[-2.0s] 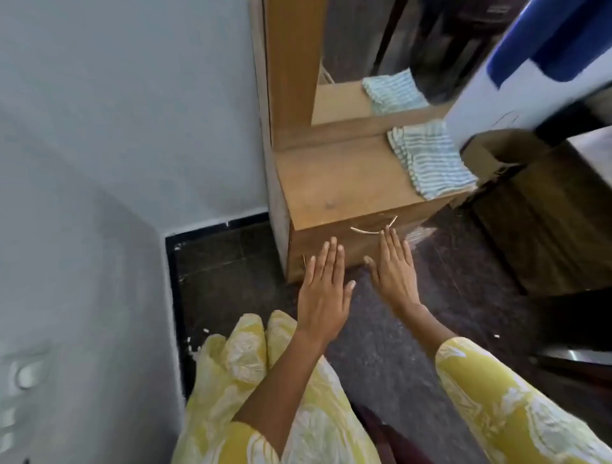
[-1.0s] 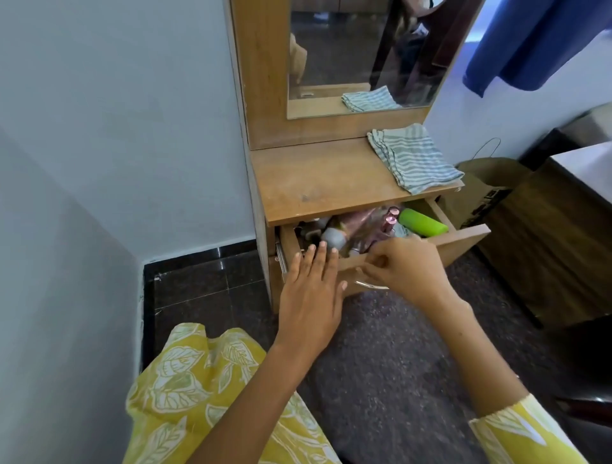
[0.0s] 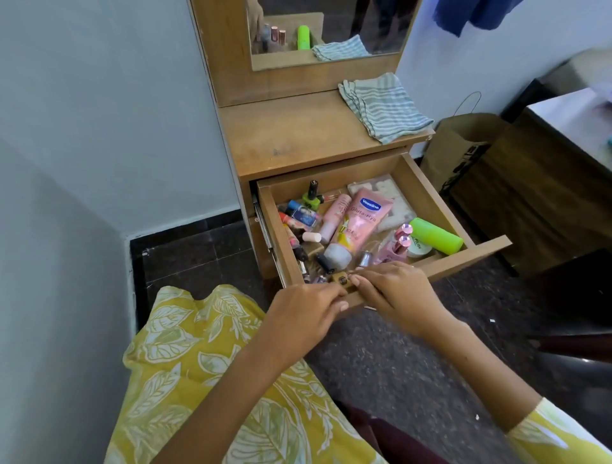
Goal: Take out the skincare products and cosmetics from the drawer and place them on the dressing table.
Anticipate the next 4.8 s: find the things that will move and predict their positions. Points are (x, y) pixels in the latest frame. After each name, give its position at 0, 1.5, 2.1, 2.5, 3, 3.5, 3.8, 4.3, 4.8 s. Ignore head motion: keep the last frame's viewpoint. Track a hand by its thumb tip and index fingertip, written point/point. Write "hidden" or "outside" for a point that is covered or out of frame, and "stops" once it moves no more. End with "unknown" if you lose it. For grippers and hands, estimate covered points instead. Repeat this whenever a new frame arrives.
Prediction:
pink Vaseline tube: (359, 223) (276, 109) (241, 53) stops
dark nail polish with white cap: (306, 236) (306, 236) (306, 236) (306, 236) (308, 225) (282, 130) (277, 127) stops
left hand: (350, 293)/(352, 285) (283, 152)/(272, 130) (253, 98)/(235, 82) (269, 161)/(268, 142) (277, 196)/(272, 160) (275, 204)/(272, 166) stops
right hand: (353, 276)/(354, 287) (276, 173)/(291, 142) (251, 110)/(262, 96) (296, 161)/(293, 153) (310, 227)/(307, 225) (283, 126)/(285, 119) (280, 132)/(277, 122) (272, 126)/(277, 112) (307, 227)/(297, 217)

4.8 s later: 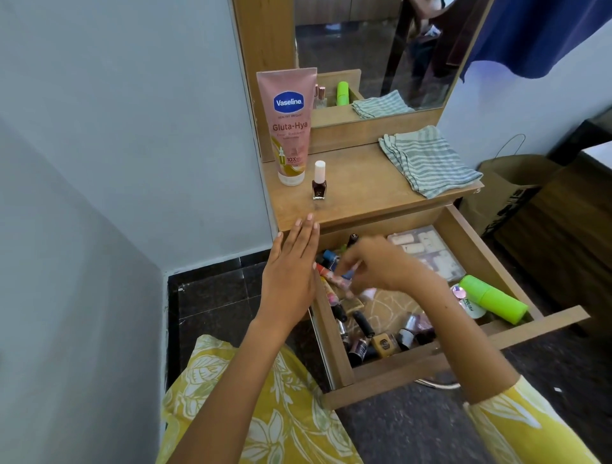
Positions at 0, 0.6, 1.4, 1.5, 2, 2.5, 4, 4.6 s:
yellow lip balm with pink tip: (331, 294) (312, 250) (288, 192) (287, 189) (297, 183) stops
black nail polish with slim cap and white label: (338, 313) (338, 313) (338, 313) (338, 313) (336, 309) (332, 293) (322, 191) (322, 191)
left hand: (312, 261)/(313, 221) (315, 259)/(315, 219) (301, 197)/(286, 186) (300, 193)/(286, 182) (307, 189)/(291, 177) (307, 191)/(291, 182) (308, 225)/(302, 206) (318, 260)/(312, 221)
right hand: (347, 286)/(336, 274) (328, 293)/(322, 285) (345, 292)/(331, 271) (348, 314)/(329, 288) (339, 311)/(324, 292) (340, 296)/(334, 288) (350, 267)/(344, 261) (356, 328)/(333, 302)

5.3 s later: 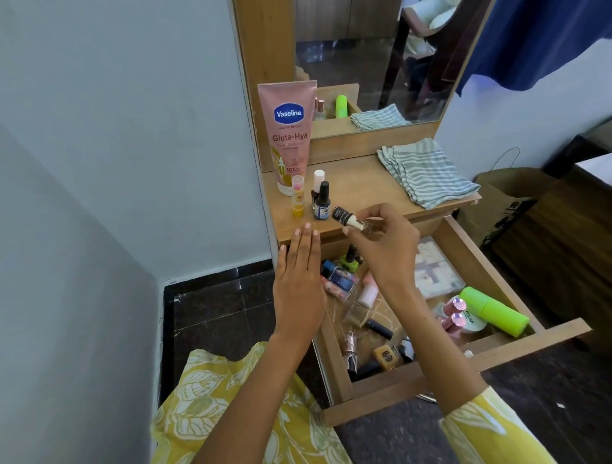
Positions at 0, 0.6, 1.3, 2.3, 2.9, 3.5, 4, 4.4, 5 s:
gold nail polish with wide black cap: (351, 221) (352, 203) (340, 202) stops
rose nail polish with wide black cap: (351, 352) (351, 352) (351, 352) (335, 226) (325, 214) (329, 216) (321, 210) (313, 208) (313, 208)
left hand: (314, 275)/(311, 231) (316, 270)/(312, 233) (316, 270)/(312, 233) (315, 274)/(311, 233) (319, 266)/(312, 232) (318, 271)/(312, 232) (320, 274)/(312, 231) (322, 274)/(313, 232) (328, 268)/(314, 230)
right hand: (346, 227)/(358, 216) (342, 211)/(349, 193) (359, 294)/(351, 286) (330, 237)/(340, 217) (320, 223)/(333, 204) (319, 226)/(329, 213) (314, 225)/(327, 220) (320, 232)/(317, 222) (359, 313)/(361, 280)

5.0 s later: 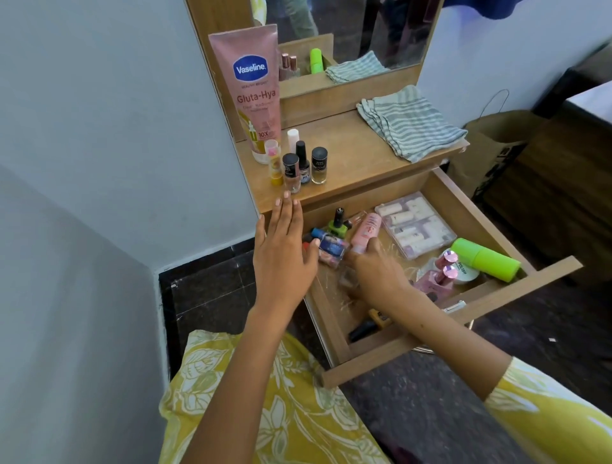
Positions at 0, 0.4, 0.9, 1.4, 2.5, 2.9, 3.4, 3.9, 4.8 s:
square beige nail polish with tall black cap: (350, 281) (350, 281) (352, 287) (294, 242) (267, 177) stops
pink bottle with white cap: (365, 234) (365, 234) (365, 234) hidden (356, 257) (352, 261) (352, 153) (342, 142) (335, 132)
left hand: (314, 234)/(295, 196) (321, 253)/(320, 235) (320, 270)/(326, 250) (312, 255)/(297, 239) (294, 231)/(280, 198) (304, 231)/(294, 198) (304, 237)/(294, 204) stops
right hand: (351, 276)/(351, 244) (345, 268)/(362, 248) (337, 284)/(349, 275) (339, 223)/(327, 242) (366, 250)/(353, 238) (354, 261)/(342, 250) (351, 141)/(363, 120) (333, 152)/(349, 128) (328, 157)/(340, 140)

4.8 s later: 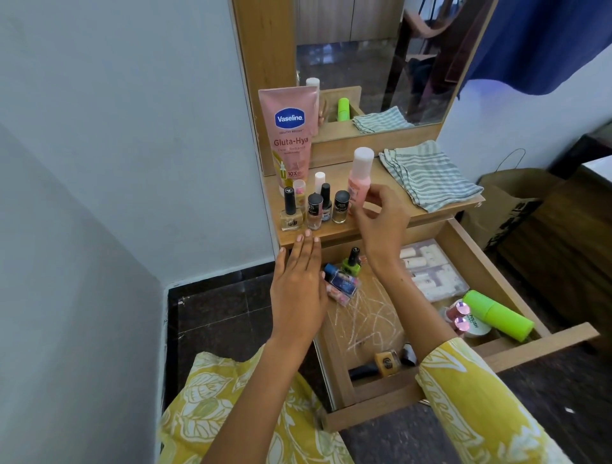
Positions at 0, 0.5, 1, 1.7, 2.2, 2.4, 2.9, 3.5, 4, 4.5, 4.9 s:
pink bottle with white cap: (359, 180) (356, 175) (346, 169) stops
pink lip balm with red base: (338, 295) (338, 295) (338, 295) (338, 295) (350, 277) (356, 268) (355, 198) (349, 193) stops
small blue spray bottle: (341, 283) (341, 283) (341, 283) (341, 283) (341, 283) (341, 283) (341, 283) (339, 285) (337, 296) (370, 201) (365, 196)
right hand: (349, 201)/(361, 186) (349, 204)/(365, 169) (341, 193)/(348, 182) (340, 284)/(336, 274) (331, 292)/(331, 286) (346, 273)/(352, 265) (351, 206)/(356, 200) (338, 288)/(333, 269) (350, 290)/(343, 279) (368, 206)/(377, 189) (362, 239)/(375, 229)

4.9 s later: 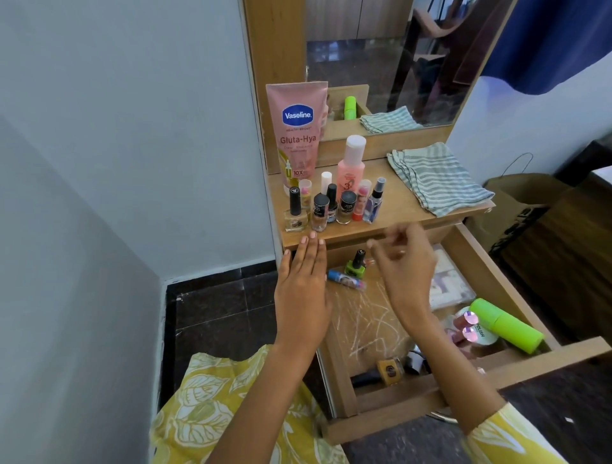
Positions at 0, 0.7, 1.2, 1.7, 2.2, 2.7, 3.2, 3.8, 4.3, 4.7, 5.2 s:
blue lip balm: (345, 279) (356, 270) (374, 218) (363, 206) stops
mustard yellow nail polish with black cap: (384, 372) (384, 372) (384, 372) (384, 372) (384, 372) (368, 353) (351, 221) (341, 218) (338, 215) stops
green nail polish with black cap: (357, 264) (357, 264) (357, 264) (357, 264) (357, 264) (357, 264) (357, 264) (357, 264) (357, 264) (362, 261) (335, 271)
right hand: (369, 242)/(383, 232) (347, 270)/(350, 258) (364, 214)/(376, 208) (351, 216)/(365, 208) (373, 332)/(362, 322) (362, 356)/(365, 344) (351, 219)/(360, 218) (339, 230)/(350, 218) (367, 245)/(374, 238) (354, 261)/(364, 249) (328, 270)/(335, 254)

